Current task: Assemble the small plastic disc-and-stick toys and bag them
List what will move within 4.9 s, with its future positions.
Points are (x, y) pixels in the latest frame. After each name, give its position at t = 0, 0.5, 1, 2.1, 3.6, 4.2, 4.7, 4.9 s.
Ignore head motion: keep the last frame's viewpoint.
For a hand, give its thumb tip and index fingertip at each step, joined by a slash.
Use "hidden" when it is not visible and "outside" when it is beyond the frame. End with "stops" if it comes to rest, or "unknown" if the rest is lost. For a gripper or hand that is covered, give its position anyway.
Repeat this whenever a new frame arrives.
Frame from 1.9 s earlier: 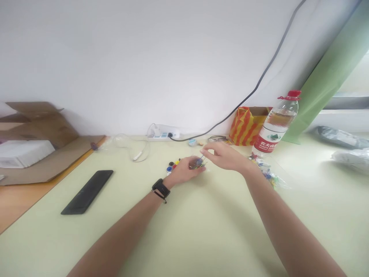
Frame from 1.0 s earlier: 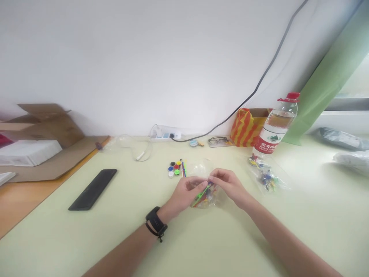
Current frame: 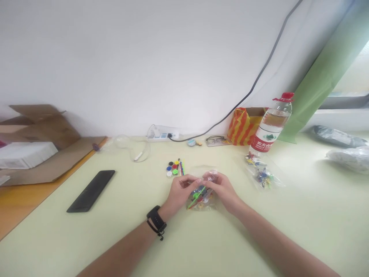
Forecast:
left hand: (202, 182)/(202, 183) (198, 179)/(197, 178) (193, 176)/(193, 171) (197, 180)/(197, 182) (195, 180)/(195, 179) (192, 177)/(193, 173) stops
right hand: (202, 182)/(205, 180) (206, 180)/(206, 183) (211, 176)/(207, 175) (207, 179)/(206, 182) (207, 181)/(204, 178) (209, 177)/(205, 175) stops

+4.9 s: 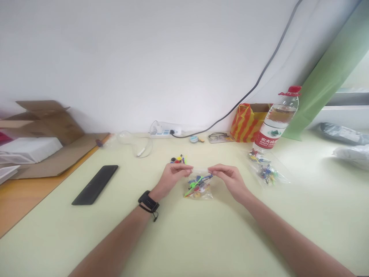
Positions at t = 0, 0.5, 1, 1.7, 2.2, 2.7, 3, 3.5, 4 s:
clear zip bag of colorful toy parts: (199, 185) (200, 183) (201, 188) (203, 190) (203, 182) (224, 161) (233, 156) stops
green plastic stick: hidden hidden hidden hidden hidden (185, 168) (191, 173) (202, 181) (214, 189)
yellow plastic disc: (179, 158) (179, 158) (179, 158) (179, 158) (179, 158) (179, 158) (180, 158) (203, 171) (207, 174)
blue plastic disc: (171, 163) (171, 163) (171, 163) (171, 163) (171, 163) (171, 163) (176, 166) (183, 170) (190, 175)
blue plastic stick: (185, 163) (185, 163) (185, 163) (185, 163) (185, 163) (185, 163) (192, 172) (205, 188) (209, 184)
red plastic stick: hidden hidden hidden hidden hidden (183, 167) (189, 174) (202, 189) (203, 179)
left hand: (193, 171)/(194, 168) (193, 172)/(194, 169) (199, 177)/(200, 174) (199, 178)/(197, 181) (194, 170)/(194, 173) (179, 163)/(179, 154) (185, 172)/(186, 162) (200, 188)/(208, 174) (192, 179)/(200, 169)
right hand: (212, 171)/(209, 171) (213, 171)/(209, 171) (208, 176)/(208, 182) (211, 179)/(221, 184) (215, 170)/(214, 173) (221, 171)/(219, 178) (227, 167)/(225, 172) (207, 184)/(203, 169) (211, 179)/(205, 174)

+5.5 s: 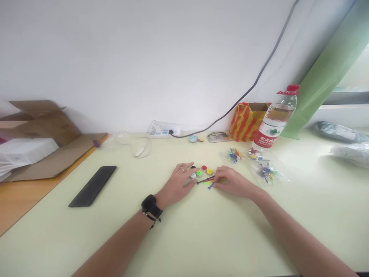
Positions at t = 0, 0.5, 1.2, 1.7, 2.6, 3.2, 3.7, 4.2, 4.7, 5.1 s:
green plastic disc: (199, 174) (197, 176) (190, 168) (195, 168) (201, 175) (201, 178) (200, 178) (201, 181) (202, 174) (200, 175)
green plastic stick: hidden hidden hidden hidden (192, 179) (199, 176) (204, 177) (204, 179) (202, 181) (202, 184)
left hand: (195, 180)/(200, 172) (195, 178)/(197, 178) (190, 167)/(191, 166) (195, 170)/(196, 167) (204, 179)/(204, 175) (205, 183)/(201, 180) (205, 183)/(203, 175) (203, 185)/(203, 182) (200, 176)/(200, 171) (200, 177)/(199, 172)
right hand: (214, 185)/(216, 187) (216, 181)/(218, 183) (219, 167)/(220, 173) (216, 167)/(217, 173) (207, 178)/(204, 175) (209, 174)/(208, 171) (210, 172)/(211, 174) (210, 173)/(209, 174) (211, 174)/(207, 172) (212, 174)/(222, 193)

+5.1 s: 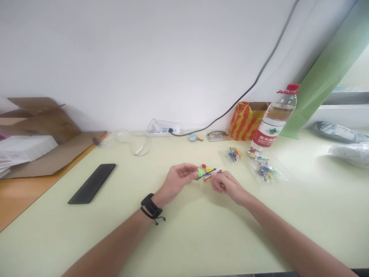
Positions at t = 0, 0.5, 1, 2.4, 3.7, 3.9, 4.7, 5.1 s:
green plastic disc: (200, 173) (198, 172) (190, 164) (187, 160) (186, 159) (185, 159) (185, 162) (188, 162)
green plastic stick: (202, 182) (198, 169) hidden (188, 165) (182, 159) (181, 158) (180, 164) (182, 163)
blue plastic stick: hidden hidden (210, 177) hidden (207, 165) (207, 166) stops
left hand: (200, 175)/(199, 170) (197, 172)/(197, 168) (187, 161)/(190, 160) (186, 160)/(188, 161) stops
right hand: (212, 172)/(221, 191) (215, 166)/(216, 171) (219, 176)/(219, 178) (214, 174)/(212, 177) (206, 186)/(200, 178) (207, 176)/(202, 164) (206, 174)/(202, 166) (209, 173)/(204, 163)

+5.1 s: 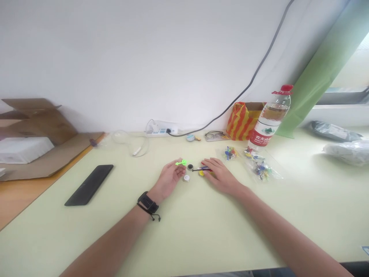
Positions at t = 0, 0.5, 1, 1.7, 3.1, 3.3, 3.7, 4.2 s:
green plastic disc: (184, 162) (183, 162) (188, 166) (195, 172) stops
green plastic stick: (179, 164) (178, 164) (183, 168) (195, 171) (198, 177) (199, 183) (197, 183) (197, 176)
red plastic disc: (201, 166) (199, 172) (196, 177) stops
left hand: (183, 161)/(183, 163) (182, 160)/(183, 163) (188, 165)/(188, 167) (194, 170)/(196, 170) (196, 175)/(197, 171) stops
right hand: (206, 173)/(201, 164) (207, 171)/(200, 163) (205, 177)/(198, 169) (204, 174)/(209, 180) (204, 175)/(207, 177) (202, 176)/(204, 176) (207, 176)/(207, 158) (205, 175)/(207, 177)

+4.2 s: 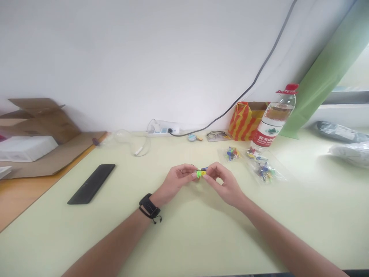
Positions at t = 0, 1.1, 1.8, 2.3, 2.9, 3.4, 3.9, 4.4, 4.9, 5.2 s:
green plastic disc: (199, 174) (198, 173) (199, 174) (199, 174) (199, 174) (202, 175) (244, 143) (244, 158) (244, 173) (244, 173)
green plastic stick: (199, 176) (197, 173) (198, 176) (200, 179) (199, 179) (202, 179) (245, 146) (245, 159) (245, 171) (245, 177)
left hand: (197, 176)/(199, 171) (197, 175)/(198, 170) (197, 175)/(198, 171) (197, 175)/(199, 171) (197, 175)/(198, 171) (201, 183)/(200, 177) (188, 166)/(188, 164) (198, 180)/(198, 172) (198, 183)/(199, 182) (200, 184)/(202, 183)
right hand: (206, 175)/(209, 177) (212, 169)/(220, 190) (213, 165)/(210, 177) (212, 169)/(215, 184) (214, 165)/(211, 180) (204, 179)/(209, 187) (245, 158)/(245, 163) (240, 174)/(242, 176) (216, 173)/(213, 174) (216, 171)/(213, 173)

